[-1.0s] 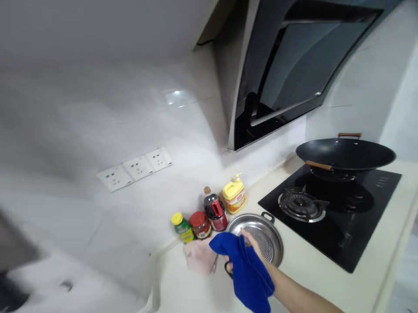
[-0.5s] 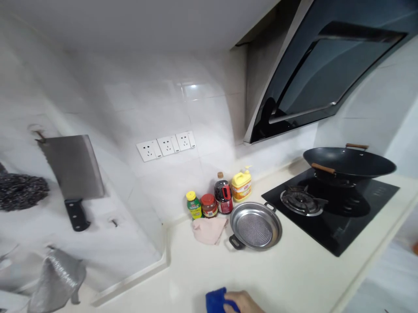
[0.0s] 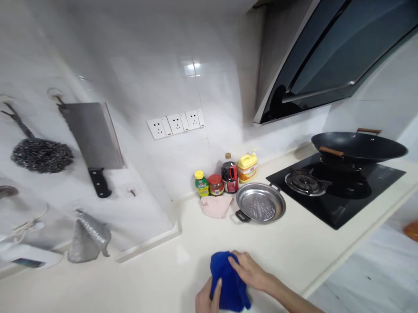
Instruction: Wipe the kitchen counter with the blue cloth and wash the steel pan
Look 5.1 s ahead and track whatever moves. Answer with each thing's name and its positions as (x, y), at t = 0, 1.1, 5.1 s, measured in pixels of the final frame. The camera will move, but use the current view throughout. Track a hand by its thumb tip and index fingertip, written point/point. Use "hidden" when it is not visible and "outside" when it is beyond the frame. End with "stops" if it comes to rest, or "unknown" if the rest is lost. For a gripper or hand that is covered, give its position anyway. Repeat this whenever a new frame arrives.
blue cloth: (229, 281) (203, 290) (204, 254)
left hand: (218, 280)/(220, 276) (211, 282)/(210, 265) (207, 248)/(203, 235)
right hand: (228, 259)/(226, 260) (235, 272)/(227, 256) (276, 280)/(265, 264)

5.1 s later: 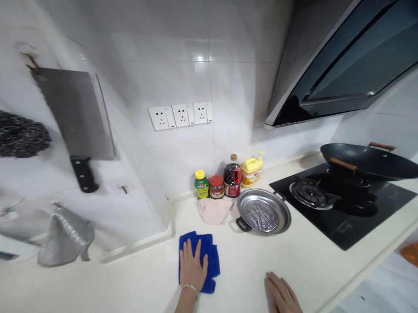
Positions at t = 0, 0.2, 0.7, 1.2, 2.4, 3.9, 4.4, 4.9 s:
blue cloth: (199, 261) (218, 298) (292, 300) (272, 298) outside hidden hidden outside
left hand: (203, 254)/(199, 240) (220, 291)/(215, 268) outside/(298, 284) (274, 309)/(273, 271) unknown
right hand: (277, 299)/(266, 279) (276, 300)/(265, 282) (294, 312)/(284, 290) (266, 290)/(261, 268) outside unknown

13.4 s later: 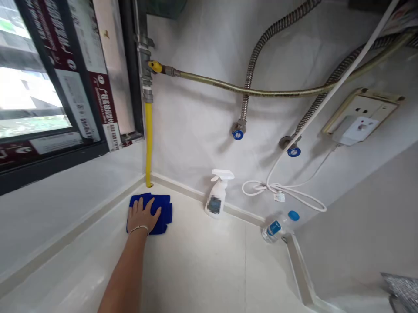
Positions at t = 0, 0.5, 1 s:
blue cloth: (150, 214) outside outside
left hand: (158, 209)/(150, 200) (64, 295)/(43, 283) outside

